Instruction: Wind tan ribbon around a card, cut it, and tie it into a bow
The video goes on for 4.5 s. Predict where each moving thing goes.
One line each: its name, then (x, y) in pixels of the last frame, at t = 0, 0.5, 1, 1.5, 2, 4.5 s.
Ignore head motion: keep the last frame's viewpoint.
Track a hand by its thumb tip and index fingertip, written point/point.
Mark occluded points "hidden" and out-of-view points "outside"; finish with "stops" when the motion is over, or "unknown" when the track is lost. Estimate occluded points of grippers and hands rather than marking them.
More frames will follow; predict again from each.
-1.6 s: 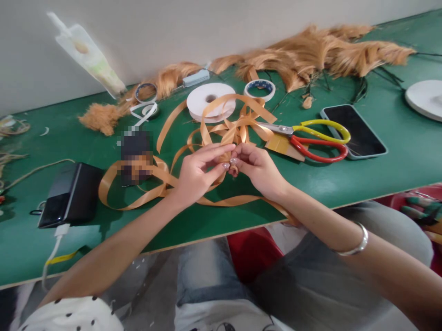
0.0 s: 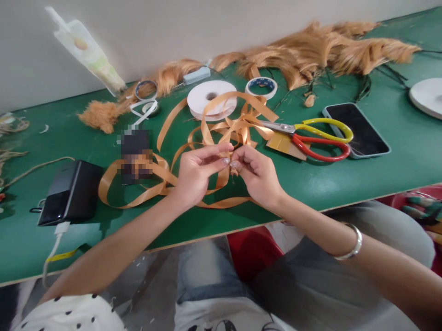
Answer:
small tan ribbon bow: (233, 163) (231, 157) (227, 154) (235, 153) hidden (295, 96)
red and yellow scissors: (309, 135) (309, 135) (309, 135) (309, 135) (309, 135) (292, 163)
left hand: (233, 162)/(232, 148) (221, 148)/(223, 137) (222, 149)/(222, 153) (233, 155)/(232, 159) (229, 163)/(238, 147) (215, 156)/(221, 119)
right hand: (232, 163)/(235, 167) (234, 154)/(235, 154) (243, 169)/(231, 155) (240, 154)/(239, 162) (322, 105)/(317, 96) (278, 178)/(262, 159)

